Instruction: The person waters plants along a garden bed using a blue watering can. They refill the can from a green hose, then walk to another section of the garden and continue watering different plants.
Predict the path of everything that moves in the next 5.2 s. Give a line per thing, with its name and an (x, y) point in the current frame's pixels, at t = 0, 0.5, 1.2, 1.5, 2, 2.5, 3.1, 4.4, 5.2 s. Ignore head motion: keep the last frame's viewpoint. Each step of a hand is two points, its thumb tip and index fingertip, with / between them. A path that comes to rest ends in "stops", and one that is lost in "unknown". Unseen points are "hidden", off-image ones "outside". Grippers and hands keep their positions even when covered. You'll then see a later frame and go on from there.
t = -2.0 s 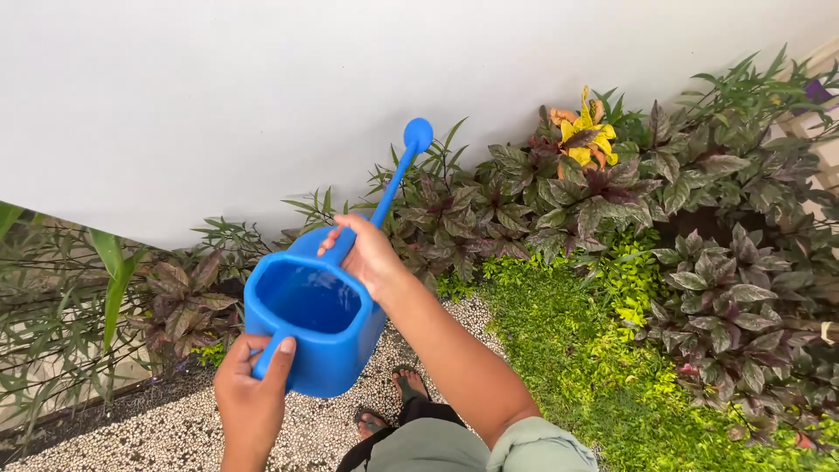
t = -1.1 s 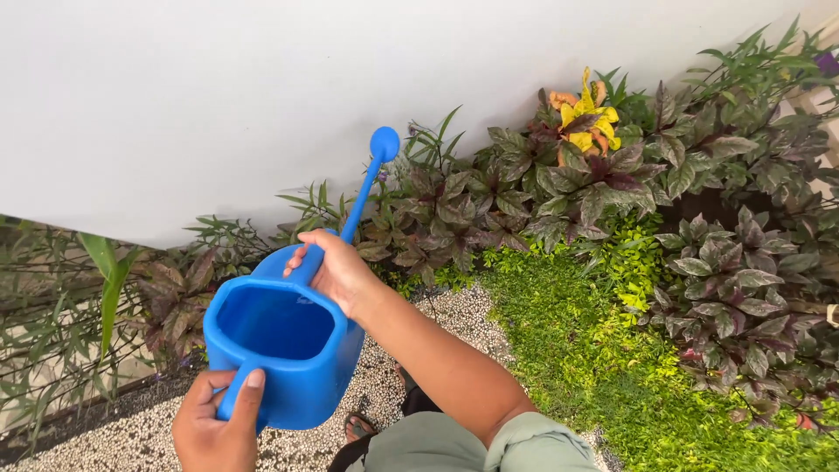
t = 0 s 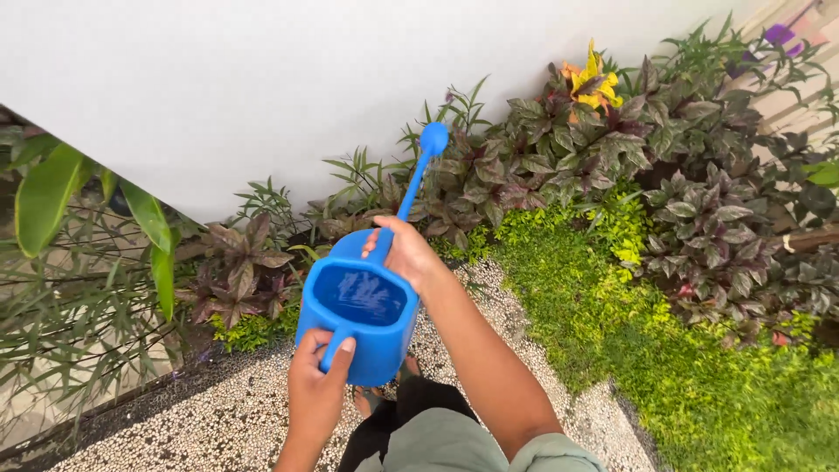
blue watering can: (361, 304) (297, 334) (368, 327) (352, 291) (299, 340) (188, 433) (85, 397) outside (93, 419)
left hand: (349, 340)/(346, 352) (284, 373)/(281, 391) (343, 358)/(346, 377) (335, 321)/(337, 339) (268, 376)/(270, 397) outside (23, 430)/(21, 459) outside outside
right hand: (372, 218)/(375, 236) (289, 246)/(293, 262) (356, 252)/(360, 259) (341, 219)/(348, 228) (285, 262)/(290, 269) (182, 338)/(187, 351) (117, 285)/(113, 301) (189, 410)/(197, 415) (101, 323)/(108, 326)

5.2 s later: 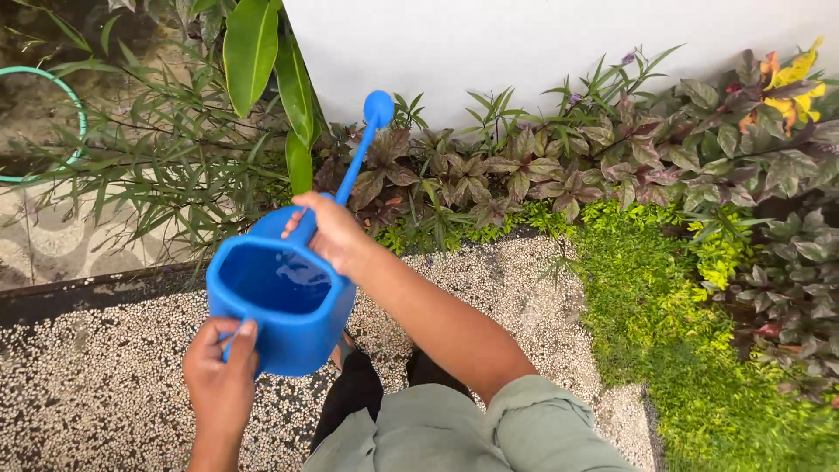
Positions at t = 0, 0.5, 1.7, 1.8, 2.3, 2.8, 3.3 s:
blue watering can: (286, 288) (320, 257) (284, 399) (259, 402) (139, 388) (147, 300) (250, 260)
left hand: (249, 324)/(248, 342) (293, 278)/(287, 299) (246, 458)/outside (220, 464)/outside (87, 441)/(86, 465) (90, 332)/(82, 362) (214, 285)/(207, 309)
right hand: (293, 200)/(296, 204) (347, 175)/(346, 187) (287, 322)/(293, 332) (264, 324)/(270, 332) (156, 291)/(160, 299) (176, 197)/(177, 210) (289, 172)/(286, 188)

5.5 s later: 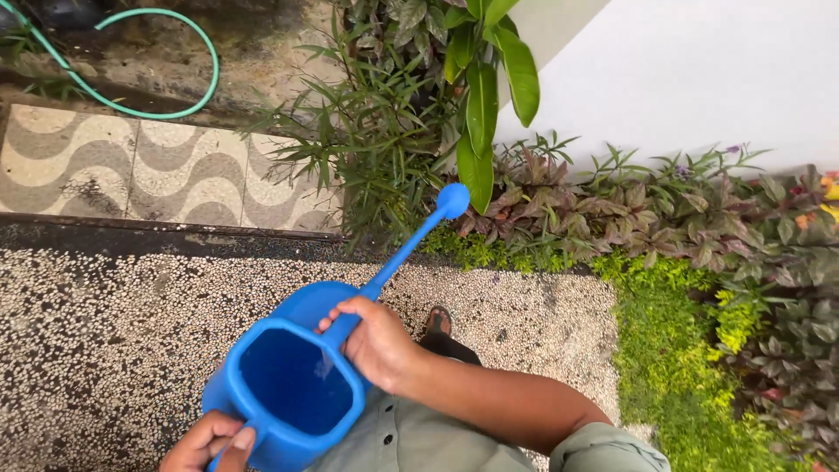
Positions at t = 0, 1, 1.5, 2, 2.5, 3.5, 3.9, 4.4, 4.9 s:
blue watering can: (296, 370) (275, 415) (321, 366) (73, 294) outside (111, 85) (126, 58) (94, 87) (214, 101)
left hand: (253, 425)/(250, 446) (207, 469)/outside (244, 408)/(243, 434) outside outside outside (26, 61)/(23, 83) outside (141, 136)/(142, 145)
right hand: (339, 306)/(336, 311) (309, 323)/(304, 326) (355, 274)/(345, 279) (159, 198)/(141, 207) outside (182, 20)/(172, 27) outside (160, 25)/(146, 34) (270, 47)/(267, 56)

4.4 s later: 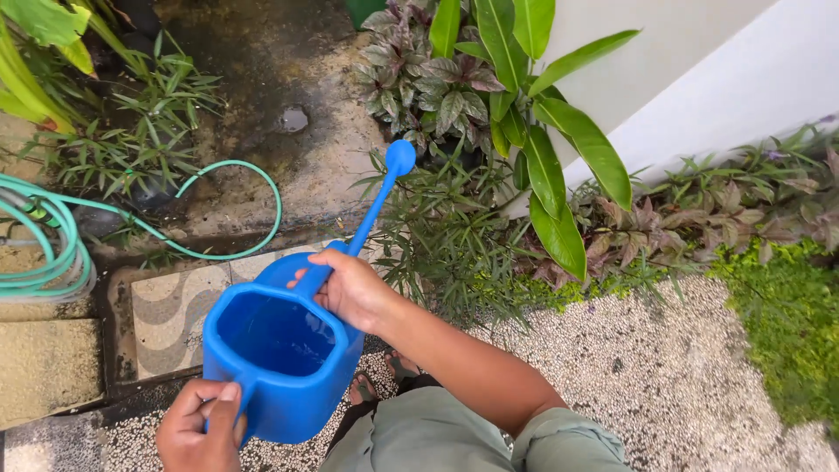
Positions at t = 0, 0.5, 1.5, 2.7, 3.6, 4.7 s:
blue watering can: (286, 341) (369, 308) outside (146, 465) (100, 349) (169, 321)
left hand: (234, 387)/(236, 404) (329, 367)/(328, 371) outside outside (118, 378)/(131, 388) (180, 343)/(190, 348)
right hand: (310, 258)/(302, 271) (399, 241)/(394, 245) outside (177, 373)/(174, 381) (91, 322)/(105, 323) (137, 293)/(144, 290)

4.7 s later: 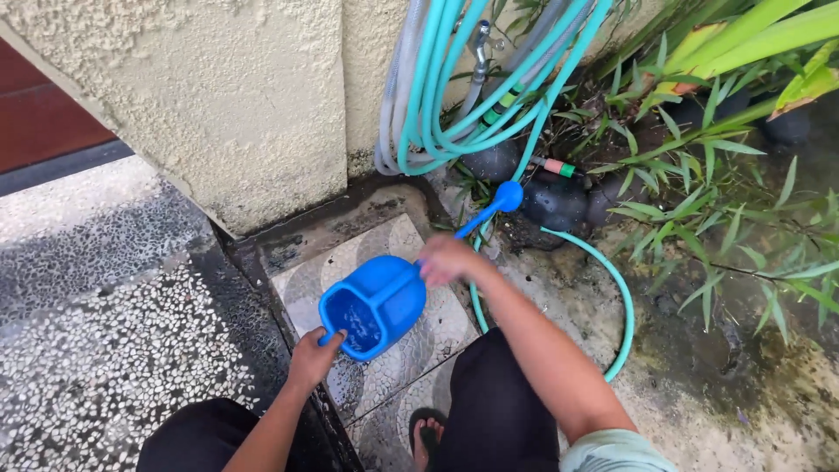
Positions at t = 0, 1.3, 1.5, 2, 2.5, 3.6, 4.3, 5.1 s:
green garden hose: (629, 328) (629, 328) (629, 328) (634, 354) (694, 330) (473, 367) (467, 298) (474, 322)
left hand: (343, 335)/(337, 352) (338, 326)/(338, 350) (340, 326)/(342, 349) (339, 324)/(338, 339) (342, 328)/(353, 335) (350, 318)/(350, 333) (375, 334)/(378, 345) (392, 350)/(397, 353)
right hand: (418, 258)/(422, 260) (547, 216)/(545, 215) (600, 310)/(627, 312) (619, 358)/(622, 366) (698, 365)/(681, 362) (506, 389)/(499, 367) (508, 281)/(491, 268) (520, 277)/(522, 274)

